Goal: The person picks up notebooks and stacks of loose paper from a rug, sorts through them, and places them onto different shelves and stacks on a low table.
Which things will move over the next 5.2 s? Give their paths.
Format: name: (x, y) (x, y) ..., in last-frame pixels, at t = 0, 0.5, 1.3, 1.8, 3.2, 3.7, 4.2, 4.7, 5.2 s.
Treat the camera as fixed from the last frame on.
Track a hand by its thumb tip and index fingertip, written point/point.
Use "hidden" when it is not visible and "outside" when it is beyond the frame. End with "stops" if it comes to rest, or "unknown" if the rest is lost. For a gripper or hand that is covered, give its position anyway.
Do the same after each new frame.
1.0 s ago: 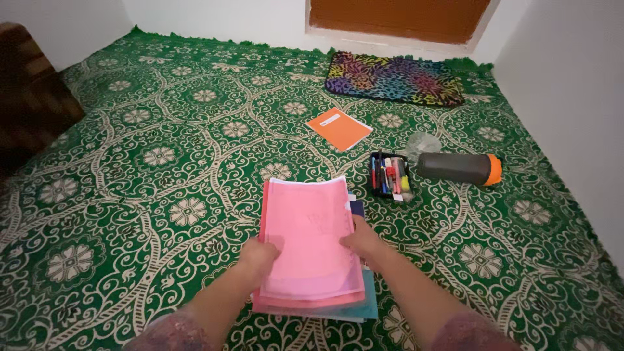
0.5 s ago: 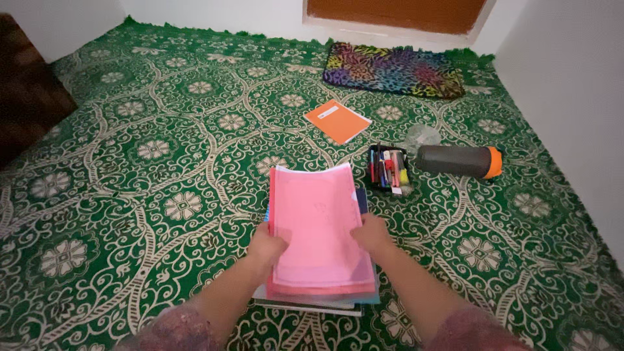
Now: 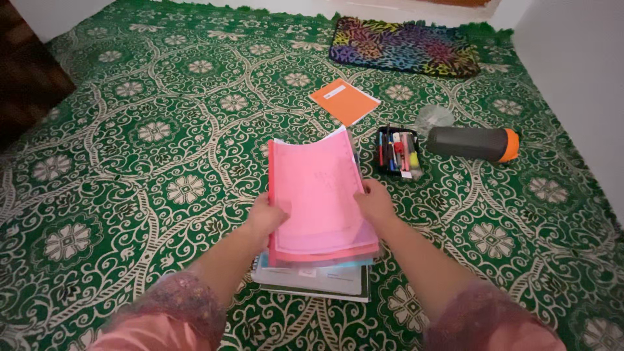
stack of folders with pink top cover: (318, 201) (308, 193) (239, 176) outside outside outside outside outside outside
left hand: (286, 216)/(280, 194) (276, 206)/(271, 189) (220, 199)/(221, 177) (27, 203)/(33, 166) outside outside outside outside outside
right hand: (356, 194)/(357, 187) (346, 197)/(347, 172) (304, 168)/(299, 146) (148, 146)/(127, 100) outside outside outside outside outside

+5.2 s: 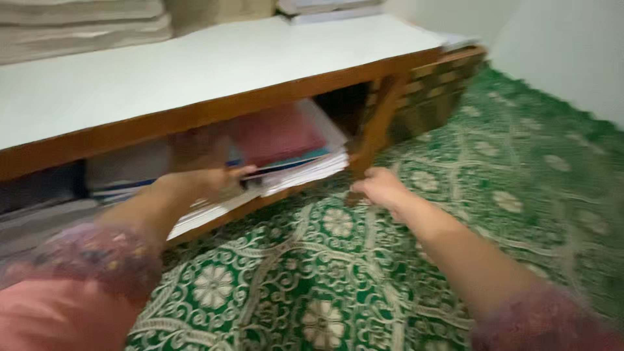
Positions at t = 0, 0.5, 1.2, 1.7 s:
left hand: (247, 197)/(258, 168) (435, 210)/(425, 168) outside outside
right hand: (353, 185)/(360, 178) outside outside outside

